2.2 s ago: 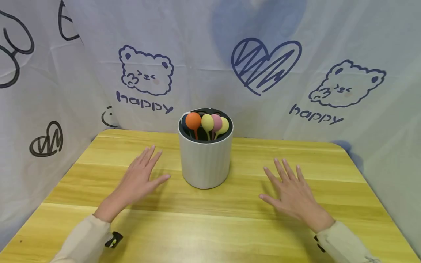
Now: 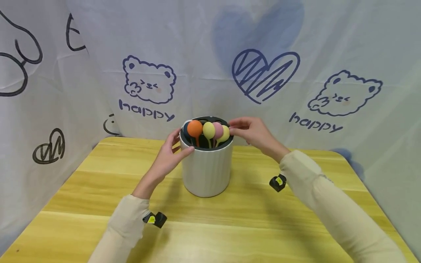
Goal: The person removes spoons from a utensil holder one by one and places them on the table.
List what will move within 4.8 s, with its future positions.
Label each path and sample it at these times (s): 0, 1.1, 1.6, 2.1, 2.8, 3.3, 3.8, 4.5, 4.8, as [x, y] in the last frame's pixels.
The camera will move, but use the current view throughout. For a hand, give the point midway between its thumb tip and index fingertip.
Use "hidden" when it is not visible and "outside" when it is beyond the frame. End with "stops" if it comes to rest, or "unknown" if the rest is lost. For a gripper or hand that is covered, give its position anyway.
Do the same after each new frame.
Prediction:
yellow long-handled spoon: [224, 134] [219, 134] [221, 123] [224, 110] [232, 89] [239, 81] [242, 96] [247, 125] [246, 133]
right hand: [226, 128] [219, 132] [221, 119] [225, 108] [234, 86] [241, 77] [243, 92] [245, 123] [244, 131]

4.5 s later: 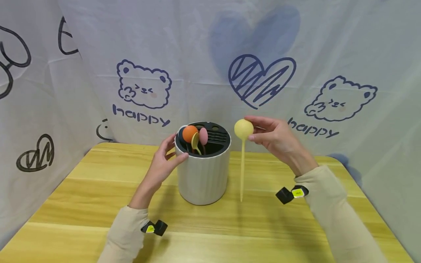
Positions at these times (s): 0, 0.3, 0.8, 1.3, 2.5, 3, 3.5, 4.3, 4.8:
yellow long-handled spoon: [243, 131] [243, 139] [243, 153] [244, 162] [242, 176] [241, 181] stops
right hand: [242, 129] [241, 137] [242, 150] [243, 158] [240, 171] [239, 174] [239, 176] [240, 176] [244, 159]

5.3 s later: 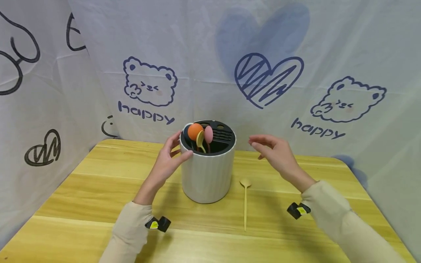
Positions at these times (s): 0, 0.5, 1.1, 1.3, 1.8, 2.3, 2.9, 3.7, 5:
pink long-handled spoon: [209, 134] [209, 134] [209, 134] [208, 135] [209, 134] [211, 131] [213, 130] [222, 118] [230, 102]
right hand: [248, 140] [233, 136] [213, 133] [210, 134] [211, 134] [212, 131] [214, 128] [224, 115] [230, 99]

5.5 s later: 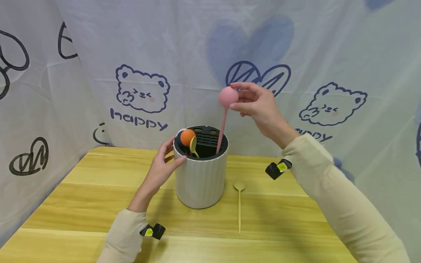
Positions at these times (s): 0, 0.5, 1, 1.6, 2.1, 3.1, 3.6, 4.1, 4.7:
pink long-handled spoon: [228, 99] [234, 93] [242, 111] [244, 137] [248, 156] [253, 175] [255, 180] [254, 186] [254, 189]
right hand: [228, 98] [234, 92] [239, 110] [242, 136] [245, 154] [250, 171] [252, 176] [251, 181] [250, 183]

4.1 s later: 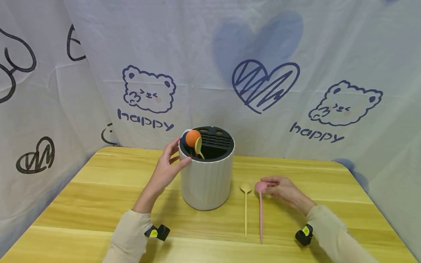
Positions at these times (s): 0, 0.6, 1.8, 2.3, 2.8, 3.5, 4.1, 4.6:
right hand: [258, 182] [257, 185] [259, 172] [249, 165] [245, 148] [224, 147] [204, 146] [199, 146]

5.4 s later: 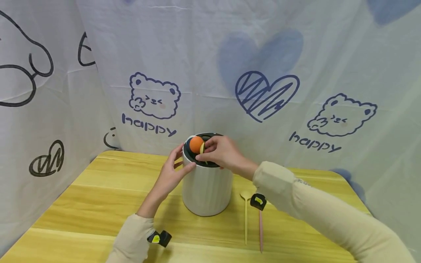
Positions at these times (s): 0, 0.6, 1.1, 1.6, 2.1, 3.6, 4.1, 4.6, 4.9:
yellow long-handled spoon: [202, 150] [202, 149] [203, 150] [205, 149] [207, 148] [228, 120] [236, 107] [239, 97] [240, 105]
right hand: [200, 152] [201, 150] [202, 149] [206, 149] [207, 146] [229, 119] [237, 107] [240, 98] [239, 106]

